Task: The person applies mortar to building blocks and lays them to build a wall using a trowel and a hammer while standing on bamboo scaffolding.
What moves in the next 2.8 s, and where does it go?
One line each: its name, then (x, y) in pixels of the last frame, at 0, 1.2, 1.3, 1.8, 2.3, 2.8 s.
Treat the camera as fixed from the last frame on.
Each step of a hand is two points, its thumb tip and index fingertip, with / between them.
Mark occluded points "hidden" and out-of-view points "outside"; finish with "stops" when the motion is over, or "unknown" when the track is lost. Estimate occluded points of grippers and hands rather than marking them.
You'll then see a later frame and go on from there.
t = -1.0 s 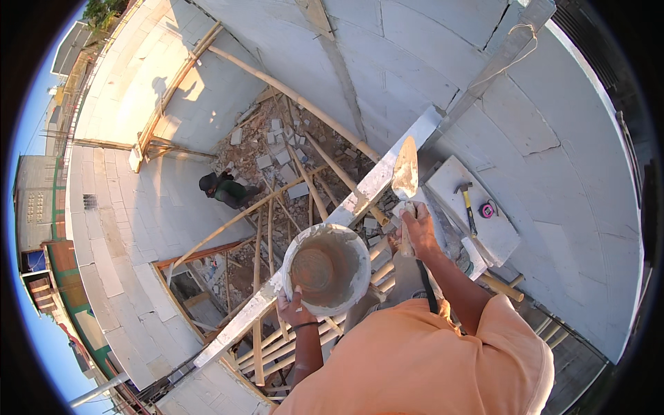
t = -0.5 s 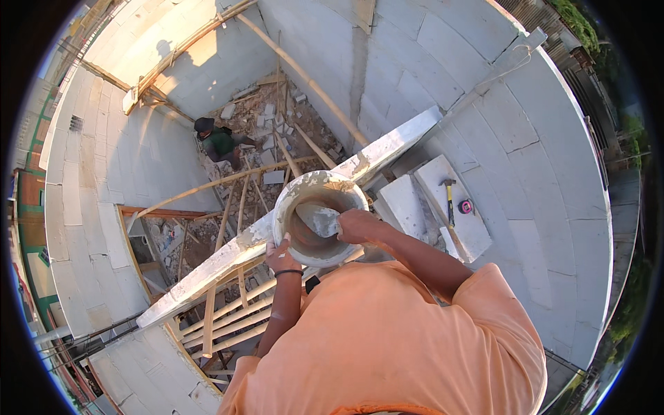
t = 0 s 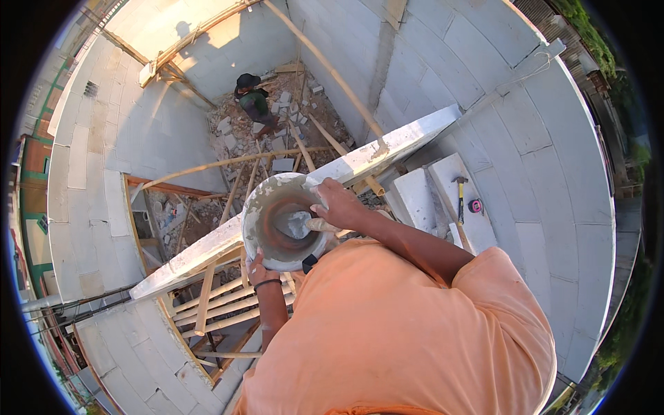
mortar-stained gray bucket: (287, 221) (345, 219) (333, 221) (279, 270) (332, 339) (361, 322)
metal trowel with wooden handle: (307, 224) (361, 228) (351, 227) (298, 262) (336, 317) (363, 309)
left hand: (262, 248)/(254, 241) (302, 236)/(304, 245) (293, 245)/(293, 255) (263, 281)/(272, 276) (318, 335)/(320, 330) (348, 338)/(349, 333)
right hand: (319, 216)/(321, 200) (378, 227)/(376, 229) (366, 223)/(366, 226) (319, 220)/(319, 220) (365, 182)/(366, 185) (367, 184)/(369, 187)

